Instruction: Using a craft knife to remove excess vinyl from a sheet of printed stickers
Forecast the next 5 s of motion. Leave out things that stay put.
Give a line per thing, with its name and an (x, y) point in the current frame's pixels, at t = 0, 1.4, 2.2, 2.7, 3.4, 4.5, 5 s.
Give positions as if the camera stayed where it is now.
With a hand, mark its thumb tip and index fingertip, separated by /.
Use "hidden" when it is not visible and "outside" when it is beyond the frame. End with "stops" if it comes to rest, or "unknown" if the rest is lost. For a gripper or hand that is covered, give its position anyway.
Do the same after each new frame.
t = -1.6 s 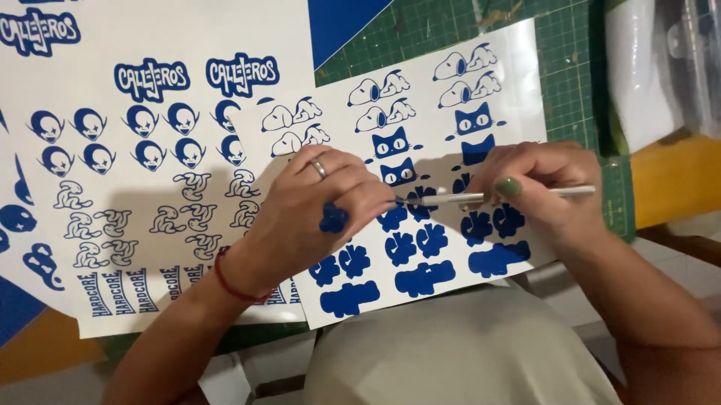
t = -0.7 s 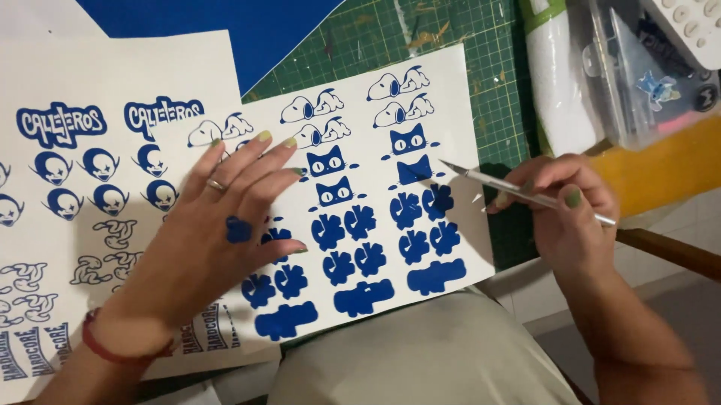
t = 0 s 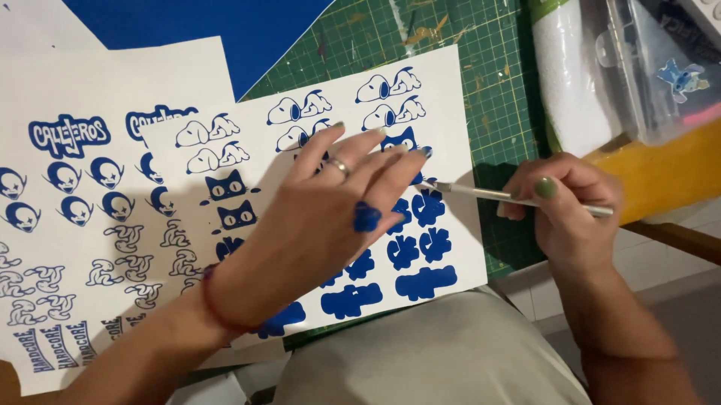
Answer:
left hand: (402, 211)/(418, 149) (399, 212)/(419, 163) (399, 217)/(416, 166) (397, 217)/(418, 165) (389, 207)/(424, 178) stops
right hand: (539, 181)/(519, 192) (524, 175)/(507, 189) (525, 175)/(506, 186) (520, 179)/(501, 190) (522, 182)/(504, 193) stops

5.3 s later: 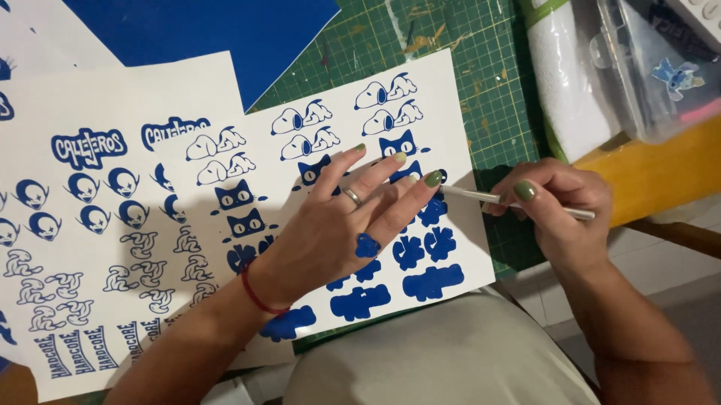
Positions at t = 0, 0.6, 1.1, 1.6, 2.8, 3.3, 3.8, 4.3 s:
silver craft knife: (510, 201) (505, 202) (504, 204) (503, 199) (490, 205) (494, 200) stops
left hand: (396, 207)/(426, 180) (396, 196)/(403, 176) (385, 207)/(402, 184) (405, 213)/(393, 193) (360, 184)/(373, 155) (377, 184)/(378, 169) (393, 199)/(388, 175) (393, 199)/(387, 177)
right hand: (522, 184)/(506, 197) (524, 191)/(504, 198) (529, 190)/(510, 203) (531, 185)/(512, 199) (522, 205)/(500, 202) (529, 194)/(506, 194) (521, 178)/(498, 194) (514, 177)/(492, 193)

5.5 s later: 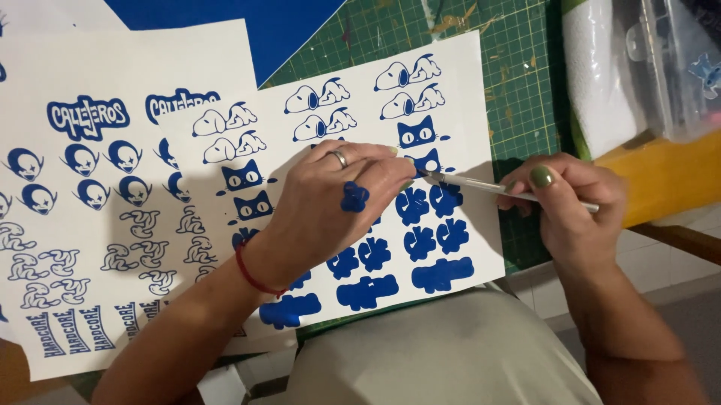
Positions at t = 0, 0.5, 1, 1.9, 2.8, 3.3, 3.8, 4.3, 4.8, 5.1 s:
left hand: (410, 185)/(408, 161) (408, 185)/(413, 160) (412, 187)/(411, 171) (410, 190)/(420, 162) (408, 186)/(431, 167) (415, 191)/(441, 153) (420, 186)/(451, 154) (419, 189)/(446, 162) (416, 175)/(422, 154) (414, 171)/(415, 160)
right hand: (541, 173)/(510, 189) (542, 172)/(510, 187) (538, 176)/(508, 194) (531, 181)/(504, 194) (557, 172)/(527, 196) (545, 180)/(518, 198) (538, 179)/(509, 195) stops

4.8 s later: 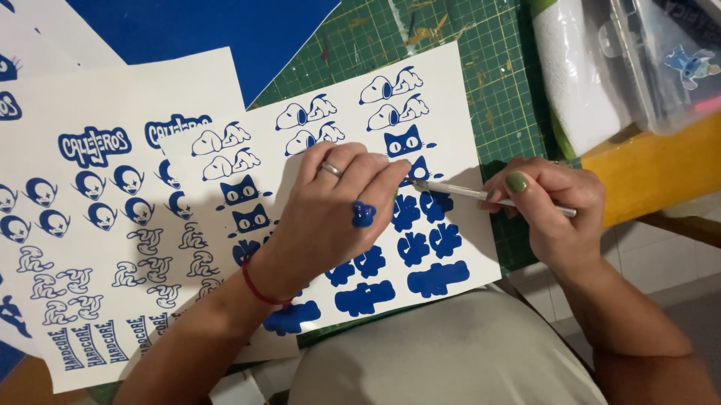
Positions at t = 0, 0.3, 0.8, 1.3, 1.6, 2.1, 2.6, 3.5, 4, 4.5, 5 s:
silver craft knife: (491, 197) (490, 196) (489, 197) (488, 197) (488, 197) (490, 198) (488, 198) (513, 198) (504, 194) (477, 176) (465, 160)
left hand: (400, 183)/(403, 162) (398, 178)/(398, 168) (397, 183)/(397, 175) (401, 177)/(393, 165) (400, 177)/(393, 157) (370, 179)/(385, 157) (370, 188)/(380, 175) (374, 183)/(374, 163) (377, 188)/(378, 165) (381, 185)/(387, 167) (375, 192)/(391, 182)
right hand: (517, 177)/(489, 195) (513, 179)/(489, 195) (513, 179)/(489, 196) (514, 178)/(488, 193) (515, 177)/(488, 195) (515, 179)/(490, 196) (513, 181)/(491, 197) (532, 204)/(508, 200) (533, 229)/(504, 202) (512, 183)/(497, 171) (496, 166)/(482, 152)

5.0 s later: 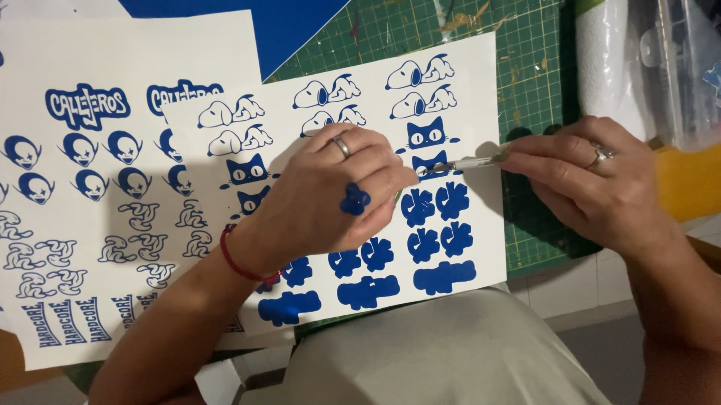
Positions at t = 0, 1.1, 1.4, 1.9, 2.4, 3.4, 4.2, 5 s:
silver craft knife: (490, 161) (483, 149) (483, 148) (483, 150) (483, 151) (493, 176) stops
left hand: (395, 185)/(415, 177) (406, 219)/(408, 200) (405, 215)/(406, 203) (405, 218)/(405, 202) (405, 213)/(406, 200) (413, 213)/(404, 187) (384, 188)/(412, 180) (378, 189)/(412, 178)
right hand: (522, 170)/(510, 154) (518, 152)/(501, 141) (520, 151)/(505, 138) (518, 155)/(502, 142) (521, 154)/(506, 142) (487, 174)/(499, 169) (487, 184)/(488, 174) (488, 184)/(491, 174)

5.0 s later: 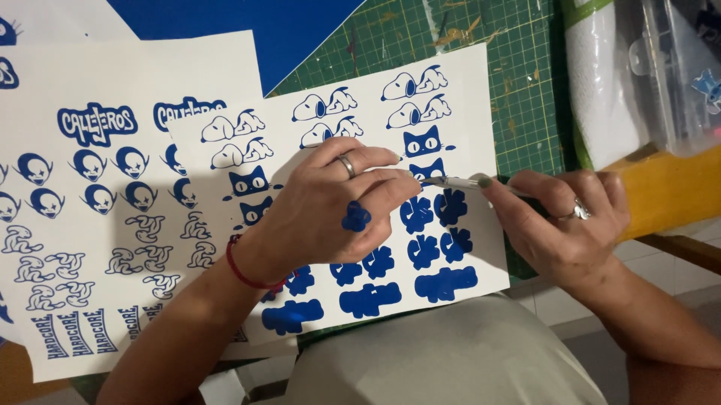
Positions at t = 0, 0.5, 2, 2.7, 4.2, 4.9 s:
left hand: (379, 196)/(411, 185) (383, 196)/(413, 183) (394, 218)/(429, 178) (398, 210)/(429, 178) (393, 200)/(427, 177) (394, 202)/(425, 178)

